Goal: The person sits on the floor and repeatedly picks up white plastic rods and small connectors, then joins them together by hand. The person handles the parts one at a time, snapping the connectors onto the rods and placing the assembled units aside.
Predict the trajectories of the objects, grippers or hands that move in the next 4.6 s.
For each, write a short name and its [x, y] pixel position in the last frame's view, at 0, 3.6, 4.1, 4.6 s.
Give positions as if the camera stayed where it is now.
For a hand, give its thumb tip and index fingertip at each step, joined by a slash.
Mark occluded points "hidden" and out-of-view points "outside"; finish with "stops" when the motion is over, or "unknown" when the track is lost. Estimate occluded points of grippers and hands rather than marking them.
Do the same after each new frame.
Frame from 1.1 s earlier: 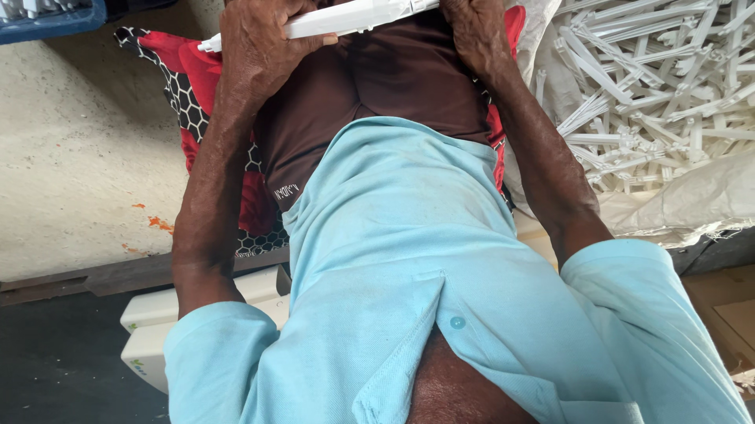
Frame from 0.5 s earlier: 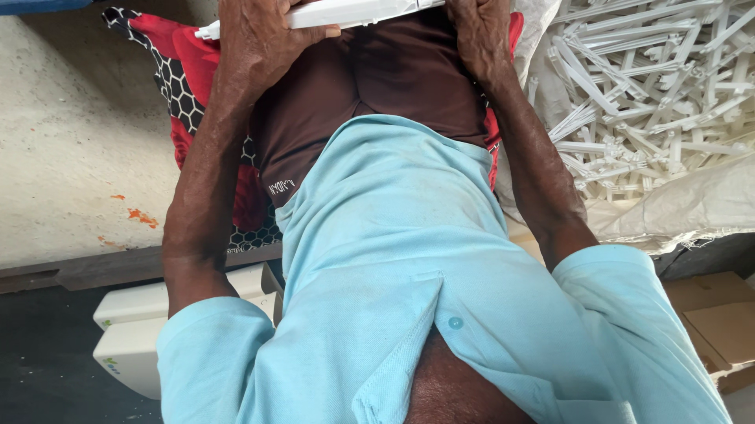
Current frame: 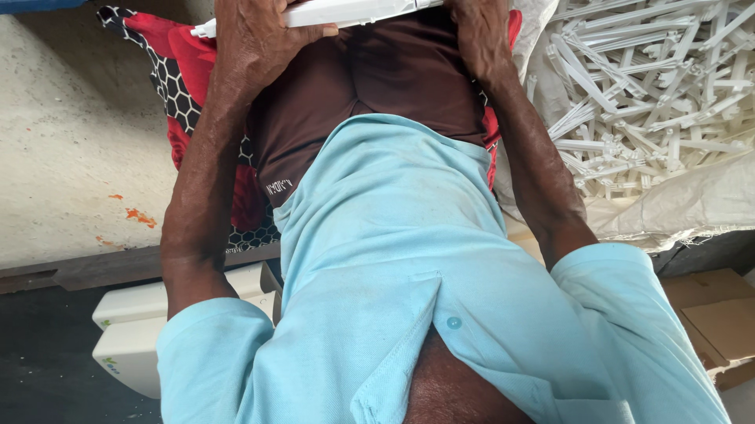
bunch of white plastic rods: [340, 11] [324, 23] hidden hidden
right hand: outside/[454, 6] outside/[461, 19] outside outside

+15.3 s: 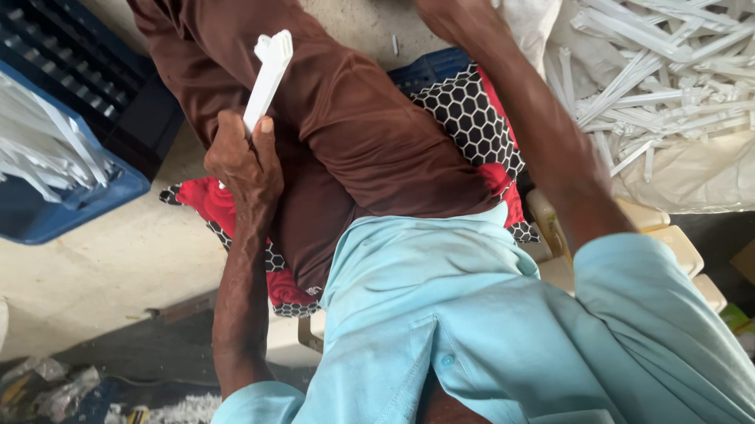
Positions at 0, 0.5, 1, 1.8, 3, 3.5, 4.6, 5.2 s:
bunch of white plastic rods: [257, 104] [253, 122] [261, 123] [312, 147] [327, 149] [319, 141] [328, 145] [331, 142]
small white connector: [395, 45] hidden hidden [422, 89] [405, 116] hidden hidden hidden
left hand: [263, 113]/[249, 138] [258, 128]/[247, 137] [267, 126]/[255, 128] [312, 151]/[303, 150] [341, 159]/[328, 147] [330, 161]/[322, 144] [341, 166]/[318, 172] [347, 165]/[330, 144]
right hand: [422, 4]/[425, 5] [375, 49]/[372, 49] [388, 51]/[387, 54] [436, 85]/[440, 63] [414, 111]/[418, 103] [398, 84]/[419, 88] [414, 80]/[434, 85] [421, 89]/[433, 88]

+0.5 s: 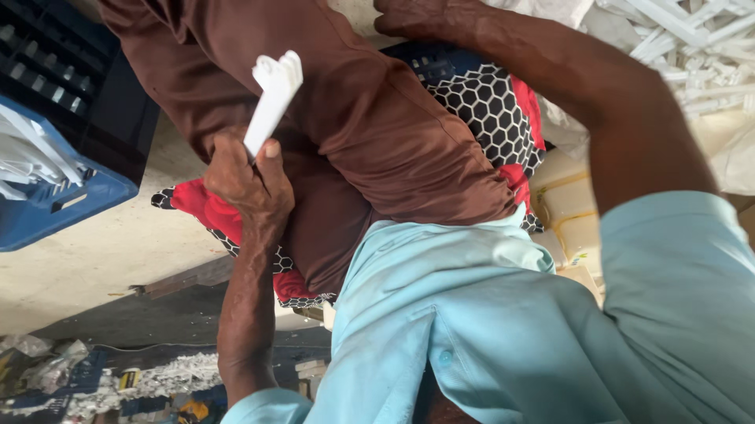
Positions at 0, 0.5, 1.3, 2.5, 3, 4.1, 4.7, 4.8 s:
bunch of white plastic rods: [262, 127] [273, 130] [334, 160] [344, 154] [336, 146] [347, 152] [349, 146] [350, 163]
small white connector: hidden hidden [469, 111] [433, 122] hidden hidden hidden hidden
left hand: [270, 136]/[254, 142] [281, 135]/[264, 134] [336, 166]/[324, 162] [362, 167]/[346, 152] [353, 172]/[342, 153] [365, 178]/[344, 191] [371, 176]/[349, 150] [372, 175]/[350, 148]
right hand: [383, 24]/[380, 24] [395, 23]/[394, 26] [484, 108]/[489, 83] [443, 117]/[447, 108] [427, 88]/[446, 89] [446, 84]/[461, 83] [453, 95]/[460, 88] [457, 110]/[462, 88]

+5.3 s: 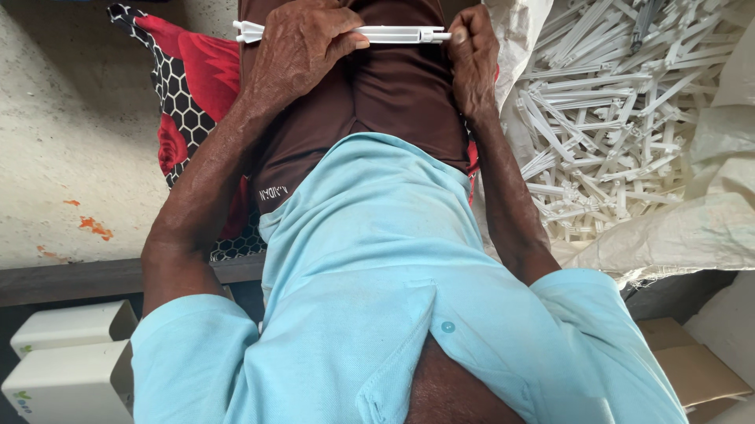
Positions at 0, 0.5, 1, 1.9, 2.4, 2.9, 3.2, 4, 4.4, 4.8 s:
left hand: [366, 44]/[357, 28] [369, 44]/[356, 34] [367, 47]/[356, 33] [367, 47]/[355, 32] [365, 48]/[355, 30] [362, 49]/[354, 32] [363, 48]/[352, 31] [361, 51]/[347, 39] [364, 52]/[348, 41] [362, 51]/[346, 45]
right hand: [463, 34]/[454, 38] [459, 32]/[457, 40] [453, 38]/[457, 46] [460, 29]/[457, 43] [453, 34]/[456, 49] [453, 37]/[455, 47] [449, 23]/[454, 44] [445, 35]/[451, 44] [454, 23]/[459, 50] [447, 26]/[454, 44]

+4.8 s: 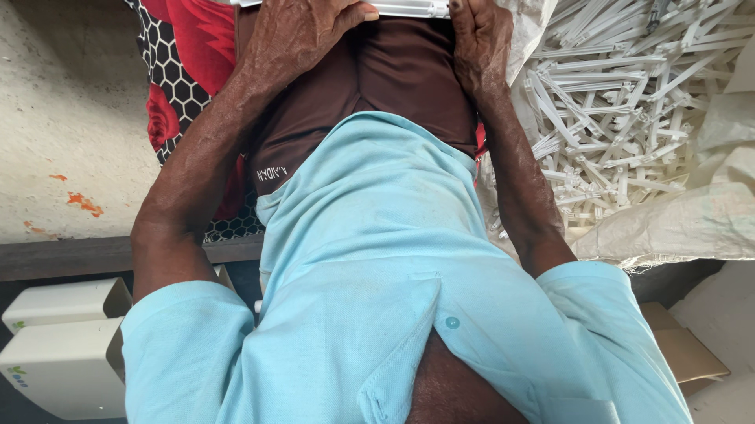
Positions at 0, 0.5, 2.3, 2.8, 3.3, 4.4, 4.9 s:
bunch of white plastic rods: hidden hidden hidden hidden [575, 7] outside outside
left hand: [366, 20]/[349, 13] [368, 24]/[354, 11] outside outside outside outside outside

